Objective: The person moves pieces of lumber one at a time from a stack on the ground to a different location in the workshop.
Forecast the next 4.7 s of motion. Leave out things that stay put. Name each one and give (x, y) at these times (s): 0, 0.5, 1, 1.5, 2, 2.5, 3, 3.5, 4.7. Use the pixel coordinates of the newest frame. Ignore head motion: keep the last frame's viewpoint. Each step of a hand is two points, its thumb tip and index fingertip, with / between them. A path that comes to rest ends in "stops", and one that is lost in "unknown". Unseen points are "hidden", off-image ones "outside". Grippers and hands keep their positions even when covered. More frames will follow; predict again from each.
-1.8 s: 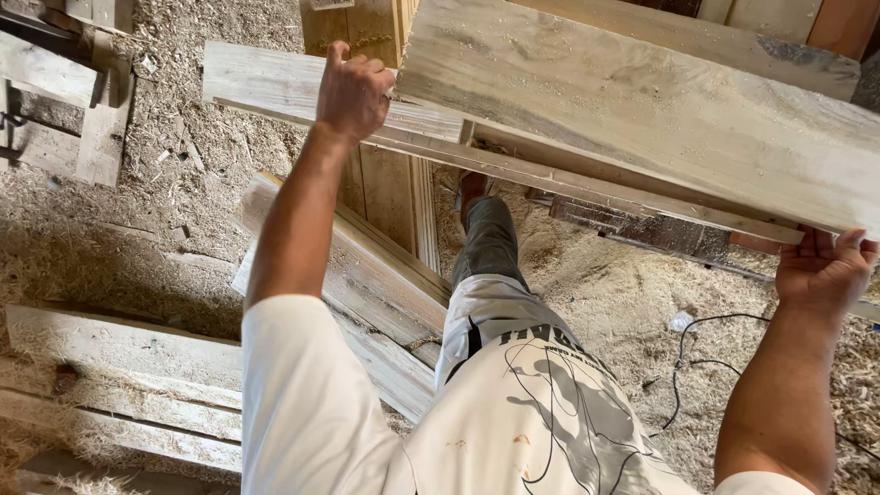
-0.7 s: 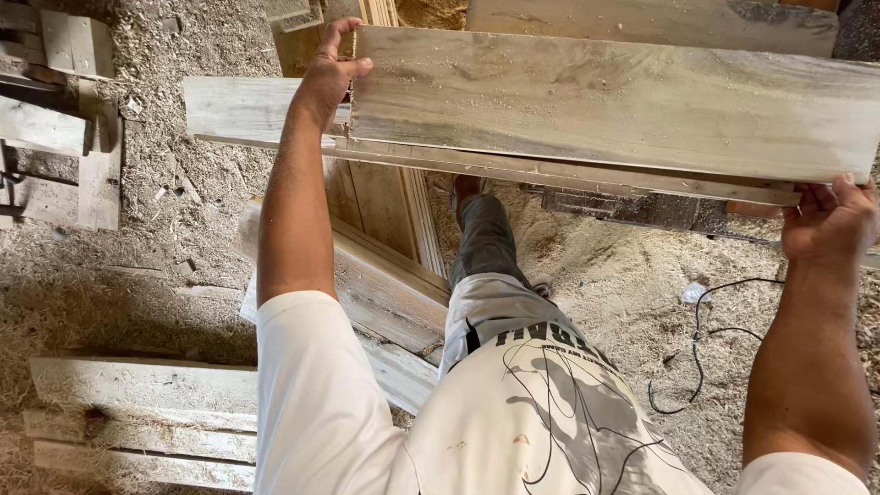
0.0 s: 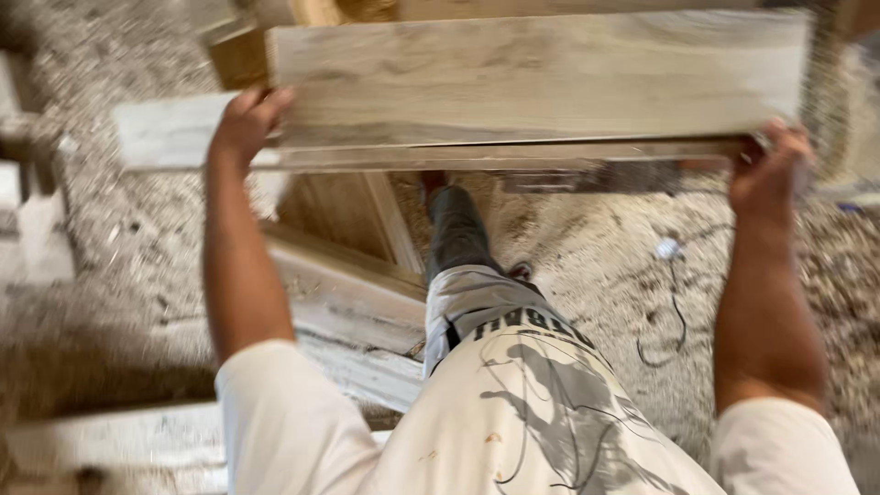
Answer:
pale wooden plank: (539, 80) (501, 89) (516, 90) (526, 86) (515, 87) (499, 82) (501, 42) (496, 15) outside
wooden sliding saw table with long fence: (577, 8) (577, 8) (577, 8) (577, 8) outside (599, 0) outside outside outside
left hand: (285, 99)/(283, 98) (266, 104)/(278, 101) (279, 85)/(243, 33) (626, 40)/outside (624, 48)/(605, 23) (591, 41)/(572, 18) (596, 1)/outside outside outside
right hand: (772, 124)/(779, 111) (761, 139)/(760, 127) (753, 139)/(752, 132) (585, 162)/(584, 113) (590, 146)/(575, 115) (569, 136)/(558, 103) (568, 92)/(562, 66) (573, 70)/(565, 41) (585, 5)/outside

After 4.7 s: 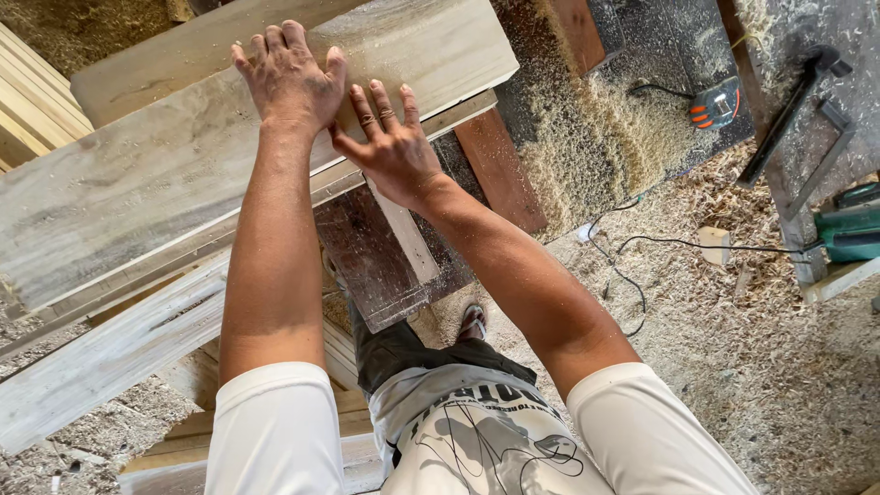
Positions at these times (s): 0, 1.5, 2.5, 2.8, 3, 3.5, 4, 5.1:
pale wooden plank: (241, 144) (212, 105) (202, 84) (231, 145) (270, 199) (303, 224) (330, 211) (421, 382)
wooden sliding saw table with long fence: (220, 58) outside outside (240, 37) (274, 88) (343, 142) stops
left hand: (329, 57)/(291, 29) (306, 3)/outside outside (335, 57)/(298, 31) (365, 118)/(330, 94) (316, 176)/(287, 145) (81, 270)/(66, 293) (266, 363)/(254, 368)
right hand: (367, 140)/(328, 126) (346, 93)/(304, 80) (339, 82)/(296, 50) (377, 151)/(336, 123) (402, 201)/(365, 180) (430, 222)/(420, 196) (537, 119)/(538, 138) (563, 317)/(565, 300)

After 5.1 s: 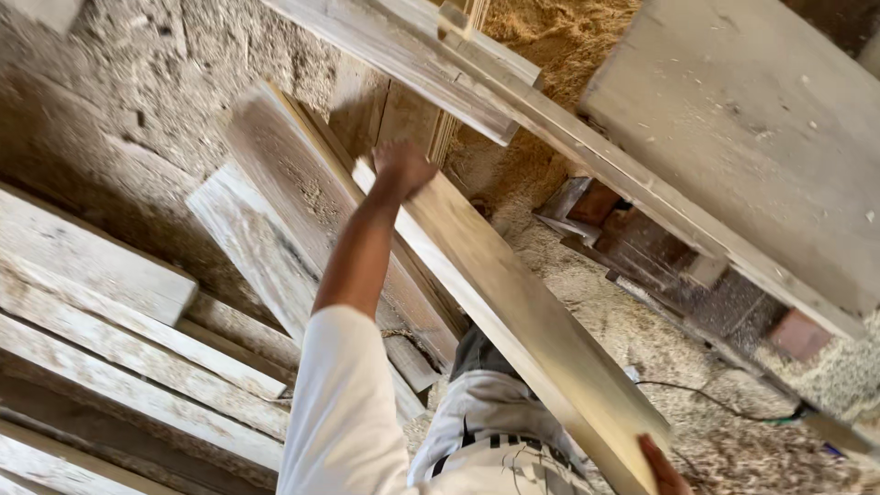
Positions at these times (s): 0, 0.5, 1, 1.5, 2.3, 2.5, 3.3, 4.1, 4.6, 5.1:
pale wooden plank: (516, 323) (425, 191) (409, 133) (394, 110) (399, 128) stops
brown plank with a dark crack: (337, 227) (337, 227) (337, 227) (337, 227) (337, 227) (337, 227) (349, 239) (449, 317) (489, 380) (646, 370)
left hand: (437, 164)/(417, 154) (483, 247)/(438, 244) (463, 184)/(435, 190) (437, 156)/(433, 161) (426, 277)/(420, 272) (438, 386)/(441, 383) (458, 344)/(474, 341) (433, 279)/(424, 274) (495, 400)/(470, 391) (479, 348)/(491, 320)
right hand: (639, 421)/(645, 413) (541, 279)/(530, 275) (527, 207)/(519, 206) (497, 176)/(491, 175) (475, 253)/(477, 257) (458, 299)/(460, 301) (466, 307)/(470, 305) (616, 348)/(615, 375) (733, 460)/(693, 440) outside

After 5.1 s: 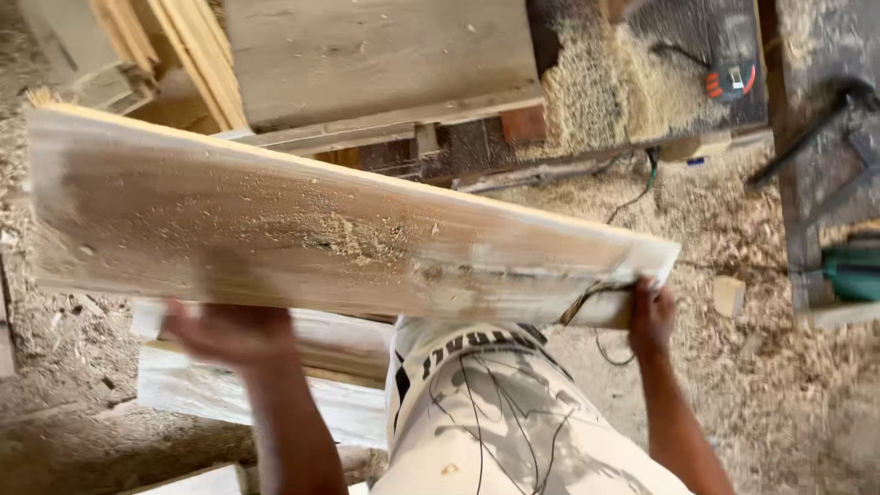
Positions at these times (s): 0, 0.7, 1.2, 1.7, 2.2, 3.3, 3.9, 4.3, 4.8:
brown plank with a dark crack: (351, 231) (432, 131) (402, 98) (394, 95) (412, 102) (413, 92) (403, 102) (369, 125) (370, 103)
left hand: (231, 307)/(212, 285) (161, 90)/(192, 90) (157, 102)/(178, 101) (163, 118)/(182, 113) (174, 135)/(179, 146) (164, 168)/(156, 162) (171, 160)/(174, 173) (145, 168)/(150, 173) (117, 137)/(128, 133)
right hand: (646, 279)/(635, 298) (684, 184)/(686, 214) (626, 64)/(638, 107) (593, 17)/(604, 59) (590, 35)/(594, 33) (582, 36)/(587, 40) (580, 34)/(600, 47) (585, 44)/(589, 65) (574, 56)/(578, 49)

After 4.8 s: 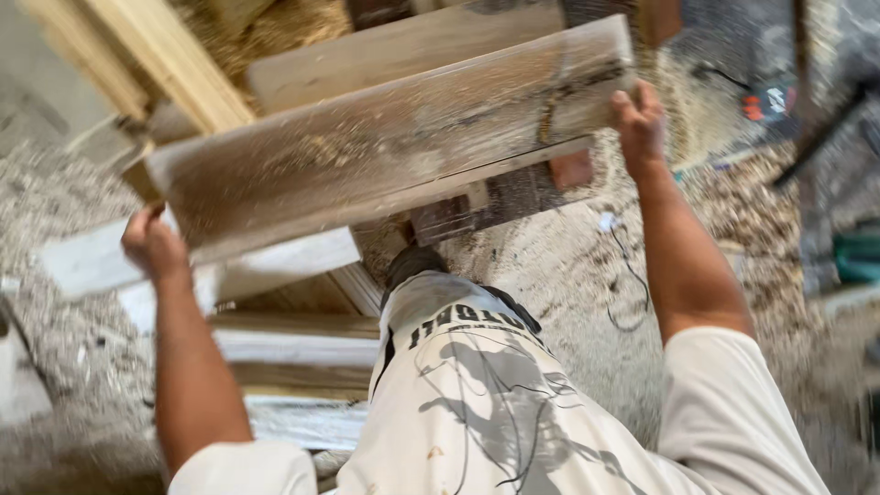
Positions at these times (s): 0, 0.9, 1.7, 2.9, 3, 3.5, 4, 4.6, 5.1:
brown plank with a dark crack: (399, 140) (432, 60) (390, 114) (385, 98) (379, 90) (364, 68) (348, 48) (339, 21) outside
wooden sliding saw table with long fence: (406, 55) (406, 55) (406, 55) (386, 24) (383, 10) outside outside outside outside
left hand: (151, 221)/(160, 211) (407, 182)/(409, 171) (407, 187)/(402, 182) (469, 54)/(446, 21) (466, 44)/(443, 10) (461, 16)/outside outside outside outside
right hand: (619, 91)/(620, 79) (639, 60)/(649, 53) (623, 93)/(642, 86) (481, 118)/(469, 90) (479, 107)/(464, 78) (475, 83)/(461, 54) (477, 60)/(460, 28) (472, 29)/outside outside

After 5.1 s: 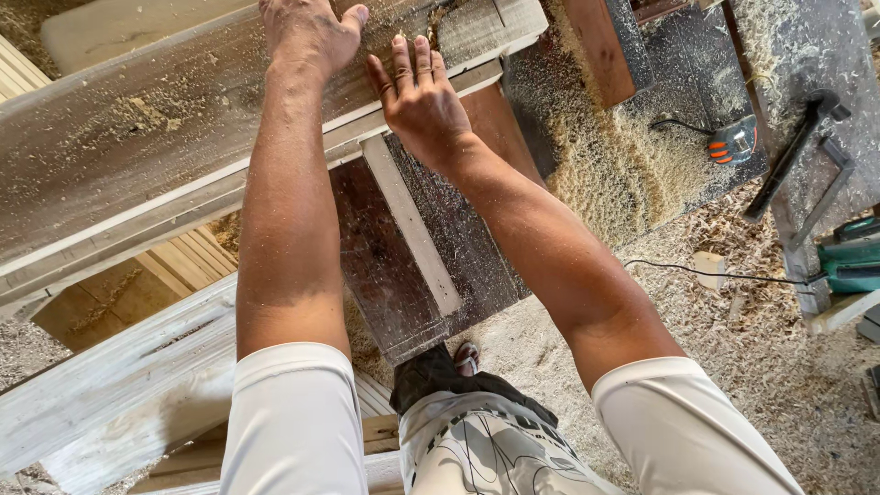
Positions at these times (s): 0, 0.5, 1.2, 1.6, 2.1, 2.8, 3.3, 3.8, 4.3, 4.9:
brown plank with a dark crack: (247, 110) (211, 69) (246, 155) (308, 256) (349, 217) (351, 297) (466, 399) (388, 363) (285, 367) (202, 379)
wooden sliding saw table with long fence: (193, 16) outside (241, 51) (318, 148) (366, 185) stops
right hand: (399, 90)/(372, 56) (383, 46)/(355, 10) (424, 144)/(400, 111) (461, 233)/(443, 213) (573, 191)/(590, 172) (647, 185)/(644, 205) (614, 334)/(615, 338) (527, 329)/(539, 323) (414, 346)/(420, 314) (313, 350)/(329, 328)

